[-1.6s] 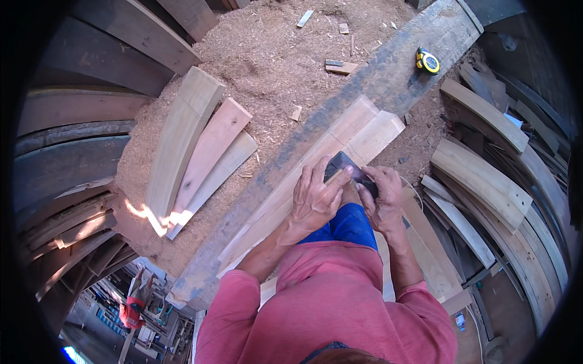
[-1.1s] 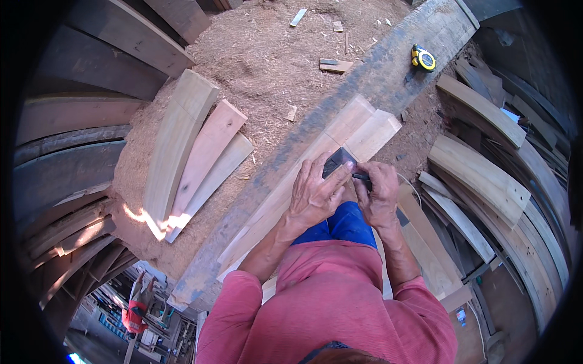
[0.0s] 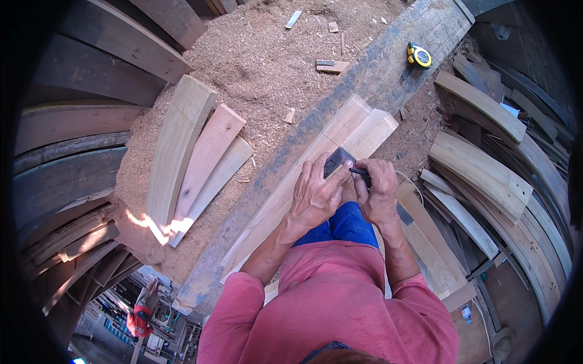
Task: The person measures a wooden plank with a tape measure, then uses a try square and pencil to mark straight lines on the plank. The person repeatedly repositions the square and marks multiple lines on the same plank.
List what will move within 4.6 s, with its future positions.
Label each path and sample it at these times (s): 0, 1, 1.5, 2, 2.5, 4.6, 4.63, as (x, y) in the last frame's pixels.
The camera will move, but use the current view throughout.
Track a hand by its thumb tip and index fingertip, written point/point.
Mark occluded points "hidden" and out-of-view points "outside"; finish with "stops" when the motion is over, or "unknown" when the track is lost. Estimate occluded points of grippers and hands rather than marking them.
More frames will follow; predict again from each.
metal try square with dark handle: (348, 164) (351, 166) (349, 166) (347, 177) (343, 173) (352, 173) (353, 173)
black pencil: (360, 171) (380, 171) (381, 175) (396, 182) (357, 184) (377, 179) (378, 181)
left hand: (335, 187)/(353, 161) (332, 186)/(350, 160) (328, 184)/(347, 158) (325, 189)/(334, 166) (326, 192)/(339, 169) (328, 193)/(349, 167) (327, 193)/(348, 167)
right hand: (358, 174)/(359, 164) (374, 171)/(371, 163) (374, 172)/(370, 165) (385, 179)/(385, 176) (354, 188)/(355, 172) (372, 178)/(370, 169) (373, 180)/(370, 172)

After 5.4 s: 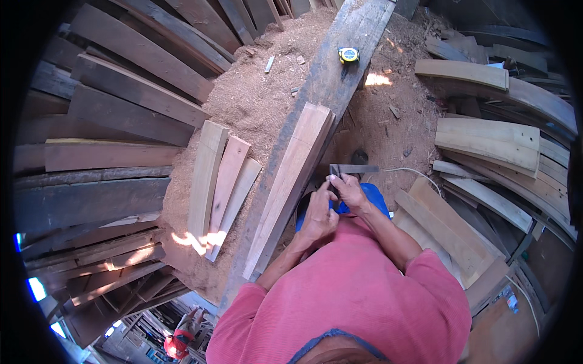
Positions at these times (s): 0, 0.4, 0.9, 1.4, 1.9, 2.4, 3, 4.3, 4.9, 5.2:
metal try square with dark handle: (348, 169) (358, 168) hidden hidden hidden hidden (325, 169) (302, 151) stops
black pencil: (338, 174) (371, 160) (373, 168) (352, 159) (353, 164) (350, 163) (327, 177) (311, 150) stops
light wooden plank: (290, 184) (289, 183) (285, 172) (138, 196) (265, 209) (284, 201) (286, 194) stops
left hand: (329, 210)/(334, 195) (295, 200)/(277, 187) (286, 186)/(270, 172) (160, 217)/(159, 201) (246, 236)/(251, 231) (283, 223)/(291, 226) (322, 194)/(310, 167) (305, 173)/(302, 152) (305, 170)/(308, 152) (304, 170)/(309, 152)
right hand: (330, 177)/(328, 184) (363, 153)/(364, 162) (364, 170)/(368, 178) (345, 165)/(352, 170) (345, 170)/(355, 174) (345, 170)/(355, 174) (319, 174)/(317, 176) (312, 156)/(307, 145) (316, 156)/(307, 146) (318, 156)/(307, 146)

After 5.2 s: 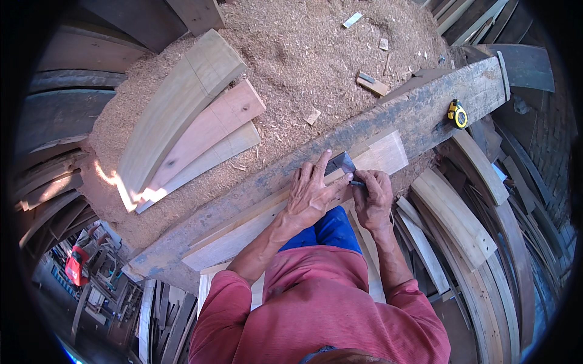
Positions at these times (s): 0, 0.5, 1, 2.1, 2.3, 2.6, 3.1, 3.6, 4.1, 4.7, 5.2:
metal try square with dark handle: (349, 167) (355, 179) (355, 181) (356, 181) (350, 182) (345, 172) (344, 170) (345, 170) (348, 179) stops
black pencil: (357, 183) (392, 190) (384, 198) (390, 206) (370, 189) (352, 184) (353, 181) (354, 181) (370, 180) (382, 193) (386, 189)
right hand: (357, 188)/(358, 172) (378, 185)/(379, 173) (380, 197)/(377, 190) (383, 201)/(382, 198) (365, 195)/(365, 186) (350, 189)/(352, 176) (352, 186)/(354, 175) (354, 185)/(354, 175) (366, 181)/(363, 170) (377, 192)/(373, 181) (376, 186)/(374, 181)

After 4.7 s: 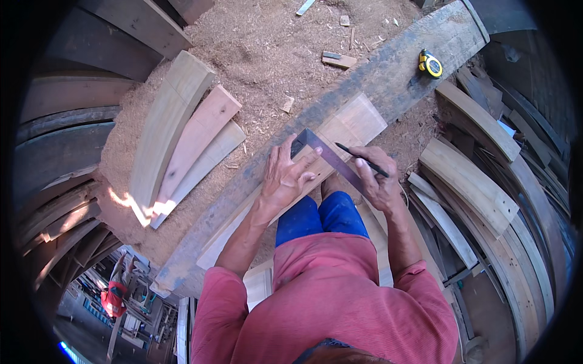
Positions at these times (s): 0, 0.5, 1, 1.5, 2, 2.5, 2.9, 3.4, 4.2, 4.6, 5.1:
metal try square with dark handle: (330, 157) (330, 156) (328, 153) (327, 151) (332, 156) (326, 145) (327, 145) (334, 151) (332, 152) (365, 163) (428, 147)
black pencil: (363, 160) (366, 155) (354, 148) (346, 148) (369, 171) (338, 154) (338, 154) (362, 157) (371, 186) (359, 184) (412, 169)
light wooden plank: (282, 180) (282, 180) (282, 180) (282, 180) (282, 180) (282, 180) (282, 180) (282, 180) (282, 180) (282, 180) (287, 201)
left hand: (311, 177)/(321, 150) (310, 176)/(321, 150) (312, 176)/(323, 150) (312, 177)/(324, 150) (313, 177)/(324, 151) (315, 176)/(327, 149) (316, 177)/(329, 149) (315, 176)/(328, 149) (314, 175)/(323, 149) (321, 213)/(305, 181) (293, 218)/(286, 184)
right hand: (356, 160)/(351, 150) (354, 153)/(352, 150) (345, 149)/(343, 138) (339, 150)/(336, 139) (363, 170)/(361, 169) (338, 160)/(338, 148) (340, 161)/(337, 149) (349, 151)/(349, 143) (360, 181)/(359, 176) (359, 173)/(352, 177) (418, 155)/(410, 160)

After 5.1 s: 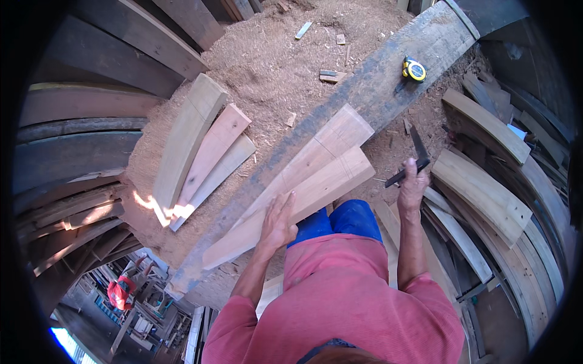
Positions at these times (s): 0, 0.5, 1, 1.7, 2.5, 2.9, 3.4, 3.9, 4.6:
metal try square with dark handle: (419, 151) (415, 128) (324, 140) (324, 132) (325, 131) (325, 130) (325, 129) (321, 122) (326, 130)
black pencil: (404, 174) (393, 176) (350, 172) (350, 167) (352, 168) (353, 168) (395, 178) (356, 142) (364, 170)
light wooden plank: (290, 206) (291, 181) (297, 177) stops
left hand: (295, 222)/(289, 190) (292, 182)/(282, 159) (330, 188)/(323, 149) (334, 172)/(345, 149) (335, 171)/(346, 148) (335, 172)/(345, 148) (339, 175)/(347, 149) (344, 174)/(348, 149) (339, 175)/(347, 149)
right hand: (409, 159)/(402, 164) (403, 178)/(402, 169) (344, 172)/(346, 167) (338, 163)/(338, 165) (342, 164)/(341, 166) (342, 164)/(341, 163) (388, 168)/(387, 162) (351, 144)/(350, 135) (357, 162)/(354, 158)

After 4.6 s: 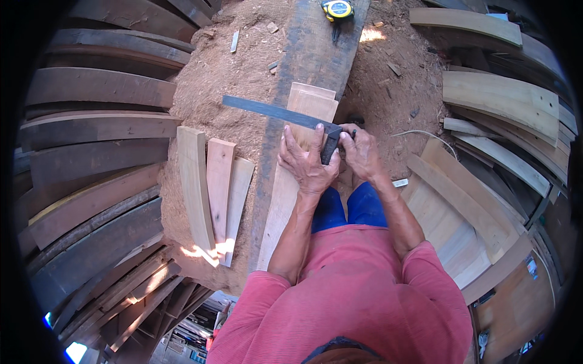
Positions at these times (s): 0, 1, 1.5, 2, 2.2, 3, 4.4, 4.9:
black pencil: (353, 136) (348, 137) (348, 135) (352, 133) (362, 117) (347, 119) (340, 136) (343, 131)
right hand: (340, 132)/(338, 129) (336, 139)/(332, 140) (336, 136)/(332, 138) (344, 128)/(342, 126) (349, 115)/(347, 108) (338, 122)/(338, 118) (331, 138)/(330, 138) (335, 133)/(333, 133)

